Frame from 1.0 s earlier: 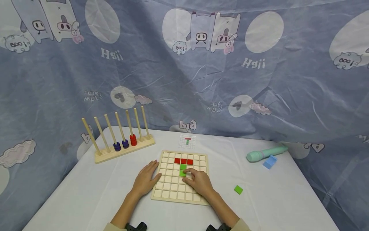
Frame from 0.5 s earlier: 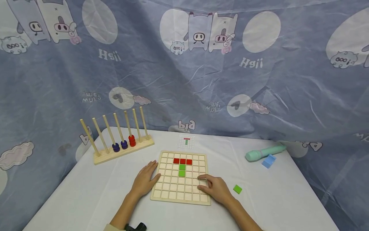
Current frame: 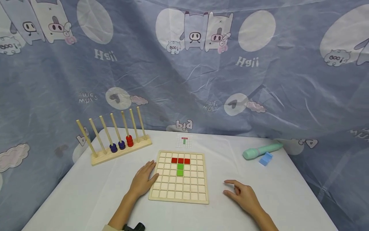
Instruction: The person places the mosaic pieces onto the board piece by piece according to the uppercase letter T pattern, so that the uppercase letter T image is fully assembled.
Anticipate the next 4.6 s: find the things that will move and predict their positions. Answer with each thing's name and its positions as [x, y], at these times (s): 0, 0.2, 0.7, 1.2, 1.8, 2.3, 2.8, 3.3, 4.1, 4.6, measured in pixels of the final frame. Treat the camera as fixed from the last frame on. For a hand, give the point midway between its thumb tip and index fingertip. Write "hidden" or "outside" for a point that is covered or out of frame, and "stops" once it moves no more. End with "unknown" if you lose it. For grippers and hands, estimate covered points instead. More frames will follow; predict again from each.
green square mosaic tile: [237, 188] [238, 188] [238, 187] [238, 187] [238, 187] [238, 187] [235, 185] [213, 179] [181, 177] hidden
right hand: [228, 187] [236, 188] [241, 188] [242, 188] [242, 189] [242, 188] [238, 186] [216, 179] [185, 178] unknown

